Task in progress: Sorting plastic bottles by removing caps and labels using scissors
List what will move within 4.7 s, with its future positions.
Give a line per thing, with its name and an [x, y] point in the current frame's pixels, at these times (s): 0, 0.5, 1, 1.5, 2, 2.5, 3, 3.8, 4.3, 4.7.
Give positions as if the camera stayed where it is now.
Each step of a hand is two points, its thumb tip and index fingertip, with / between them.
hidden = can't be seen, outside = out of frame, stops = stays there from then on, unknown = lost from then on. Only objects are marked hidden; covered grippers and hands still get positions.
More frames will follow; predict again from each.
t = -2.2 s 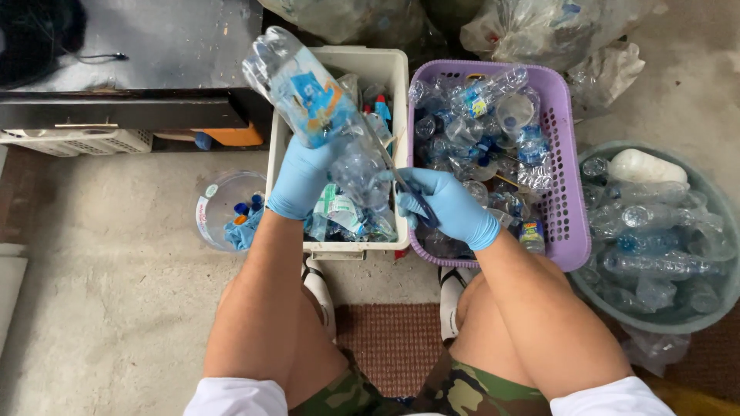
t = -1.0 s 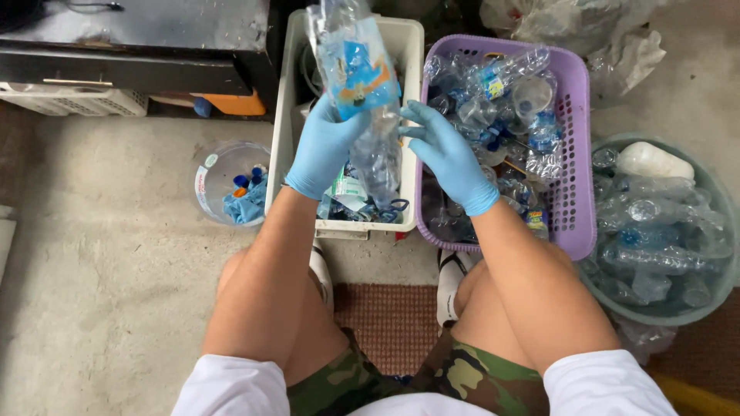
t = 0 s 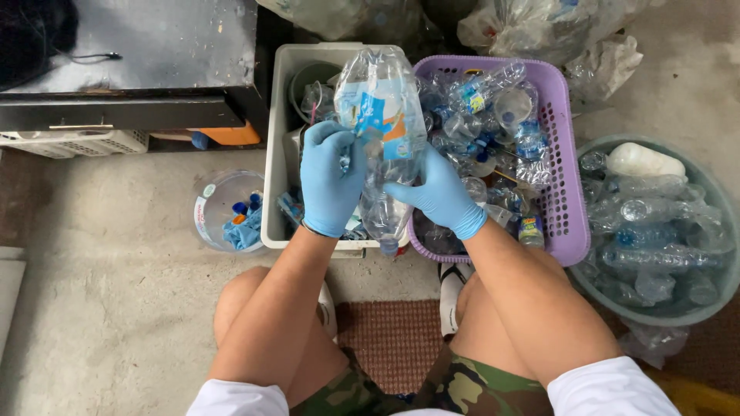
large clear plastic bottle: [383, 143] [385, 150] [383, 151] [396, 154] [396, 154] [398, 156] [402, 199] [395, 188] [394, 174] [382, 173]
light blue bottle label: [379, 117] [378, 116] [377, 116] [386, 125] [379, 130] [381, 132] [384, 166] [375, 154] [377, 145] [367, 154]
left hand: [355, 137]/[352, 140] [323, 127]/[322, 134] [312, 125]/[314, 126] [350, 167]/[343, 161] [336, 157]/[338, 156] [336, 142]/[335, 134] [391, 167]/[386, 166] [363, 147]/[367, 144] [367, 151]/[362, 149] [350, 141]/[330, 120]
right hand: [385, 183]/[397, 153] [392, 175]/[397, 131] [393, 177]/[396, 126] [393, 174]/[405, 139] [391, 175]/[402, 149] [392, 178]/[402, 150] [391, 204]/[382, 172] [393, 210]/[383, 162] [399, 200]/[397, 167] [398, 206]/[396, 164]

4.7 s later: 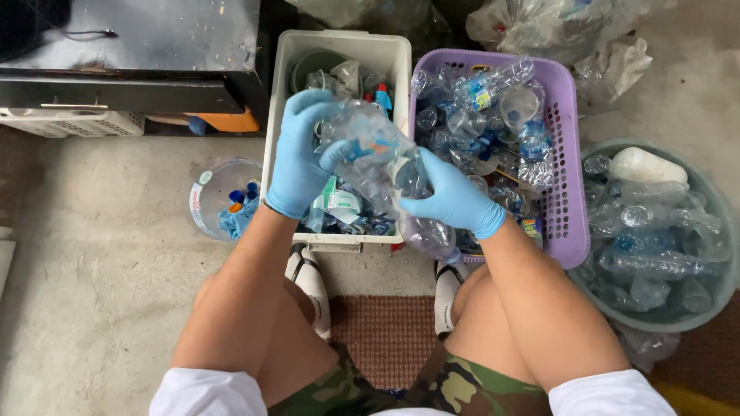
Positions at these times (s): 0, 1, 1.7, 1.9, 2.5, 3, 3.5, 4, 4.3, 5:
large clear plastic bottle: [384, 168] [382, 180] [385, 181] [387, 169] [385, 149] [383, 154] [357, 160] [323, 149] [295, 144] [302, 140]
light blue bottle label: [370, 148] [389, 154] [406, 126] [442, 118] [445, 117] [453, 133] [449, 103] [430, 106] [420, 118] [378, 162]
left hand: [354, 133]/[333, 111] [395, 180]/[394, 171] [396, 185]/[400, 178] [399, 175]/[401, 164] [381, 145]/[344, 109] [414, 183]/[342, 113] [351, 171]/[359, 115] [320, 134]/[329, 109] [295, 114]/[293, 101] [307, 112]/[292, 96]
right hand: [399, 202]/[399, 159] [397, 163]/[396, 156] [417, 131]/[417, 143] [457, 110]/[451, 122] [412, 132]/[430, 118] [400, 145]/[402, 145] [438, 116]/[438, 123] [426, 117]/[428, 125] [420, 131]/[424, 138] [373, 165]/[385, 159]

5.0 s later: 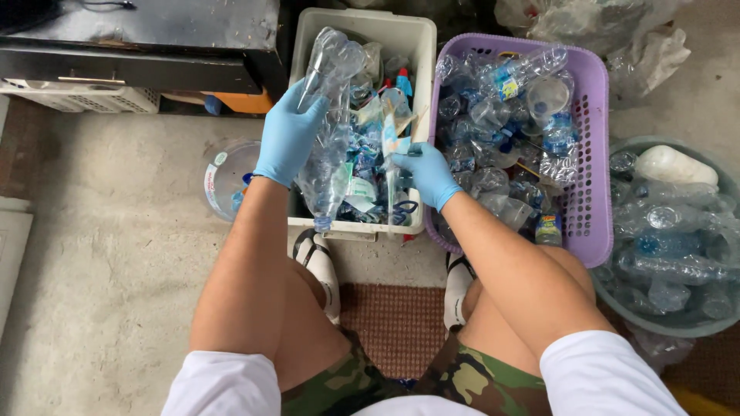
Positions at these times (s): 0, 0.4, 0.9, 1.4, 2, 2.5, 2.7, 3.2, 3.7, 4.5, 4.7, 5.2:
large clear plastic bottle: [326, 125] [333, 120] [371, 80] [731, 124] [717, 269] [732, 277] [723, 272] [704, 272] stops
small bottle with green neck ring: [548, 224] [548, 224] [548, 224] [548, 224] [548, 224] [548, 224] [548, 224] [548, 224] [538, 223] [477, 128] [411, 129] [295, 132]
light blue bottle label: [397, 150] [399, 188] [399, 188] [399, 188] [399, 188] [399, 188] [399, 188] [399, 188] [399, 188] [399, 188] [399, 188] [389, 168]
left hand: [332, 96]/[316, 78] [330, 94]/[320, 73] [357, 90]/[349, 49] [449, 111]/[448, 96] [475, 165]/[467, 137] [469, 165]/[466, 140] [465, 164]/[462, 140] [467, 175]/[464, 150] [457, 199]/[458, 176] [460, 141]/[449, 121] [423, 131]/[414, 108] [297, 117]/[291, 94]
right hand: [393, 153]/[405, 147] [390, 140]/[390, 126] [415, 163]/[402, 127] [701, 156]/[681, 156] [707, 286]/outside [707, 283]/[727, 276] [727, 280]/[732, 280] [616, 182]/[629, 173] [535, 226]/[555, 222] [503, 161]/[509, 122] [433, 171]/[432, 122] [394, 232]/[401, 218]

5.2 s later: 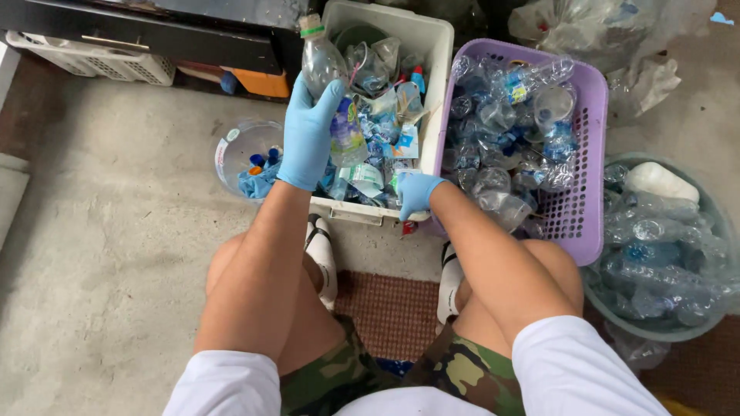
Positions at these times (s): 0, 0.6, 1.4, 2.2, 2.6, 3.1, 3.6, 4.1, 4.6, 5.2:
blue-handled scissors: hidden [403, 198] [406, 199] [467, 154] [447, 170] [436, 179] [437, 179] [438, 180] [438, 183] [432, 183]
small bottle with green neck ring: [334, 98] [352, 92] [374, 76] [395, 59] [373, 43] [367, 53] [375, 60] [379, 64] [385, 70] [379, 66]
light blue bottle label: [402, 156] [396, 123] [391, 161] stops
left hand: [339, 83]/[334, 63] [359, 67]/[347, 38] [377, 66]/[379, 43] [383, 35]/[409, 38] [350, 24]/[392, 32] [341, 29]/[382, 32] [362, 45]/[371, 5] [370, 50]/[378, 11] [386, 71]/[385, 26] [368, 57]/[375, 19]
right hand: [402, 219]/[409, 206] [409, 149]/[409, 126] [417, 195]/[418, 198] [467, 169]/[443, 162] [456, 191]/[424, 184] [447, 199]/[413, 194] [451, 197]/[415, 195] [448, 197]/[415, 196] [447, 198]/[416, 204] [430, 203]/[406, 196]

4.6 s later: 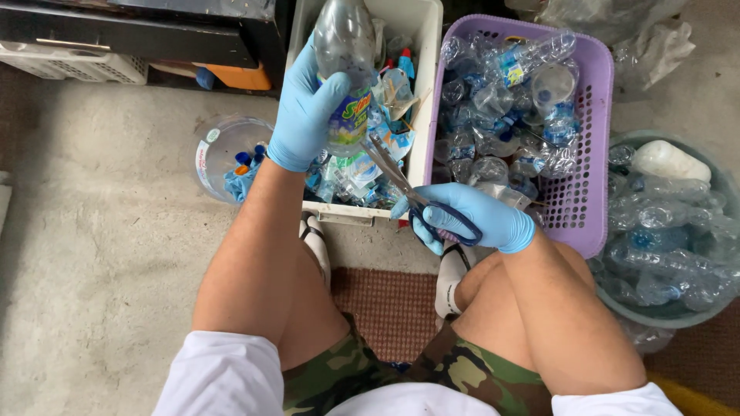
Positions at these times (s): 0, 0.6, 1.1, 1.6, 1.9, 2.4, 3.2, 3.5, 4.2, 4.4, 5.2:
blue-handled scissors: [415, 198] [410, 196] [400, 191] [420, 196] [422, 199] [421, 201] [408, 198] [411, 197] [396, 196] [398, 196] [408, 193]
small bottle with green neck ring: [346, 76] [336, 74] [332, 72] [338, 71] [345, 72] [364, 79] [337, 71] [335, 69] [329, 70] [334, 73] [311, 61]
left hand: [346, 79]/[345, 22] [323, 64]/[330, 16] [307, 59]/[334, 39] [331, 71]/[334, 25] [339, 79]/[344, 32] [368, 101]/[356, 18] [334, 72]/[338, 28] [331, 78]/[330, 32] [313, 63]/[316, 14] [329, 74]/[332, 20] [287, 44]/[278, 11]
right hand: [425, 215]/[395, 217] [408, 218]/[385, 208] [392, 215]/[376, 197] [419, 214]/[398, 208] [422, 216]/[399, 209] [420, 216]/[399, 218] [404, 214]/[383, 209] [401, 216]/[383, 205] [392, 215]/[373, 204] [393, 216]/[373, 203] [405, 205]/[421, 193]

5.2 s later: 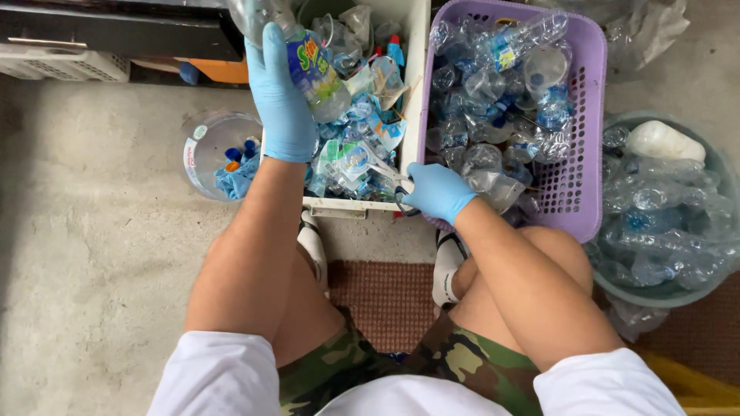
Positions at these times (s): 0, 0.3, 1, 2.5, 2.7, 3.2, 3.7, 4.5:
small bottle with green neck ring: [295, 52] [316, 64] [400, 82] [443, 59] [420, 64] [436, 80] [444, 87] [434, 105]
left hand: [268, 35]/[258, 0] [297, 41]/[294, 8] [376, 85]/[369, 52] [394, 104]/[384, 103] [409, 106]/[390, 104] [408, 104]/[403, 114] [401, 104]/[396, 91] [400, 105]/[400, 106]
right hand: [400, 197]/[415, 184] [402, 190]/[406, 189] [397, 166]/[417, 98] [428, 139]/[427, 80] [403, 150]/[423, 91] [418, 150]/[446, 79] [445, 119]/[449, 83] [423, 147]/[435, 96]

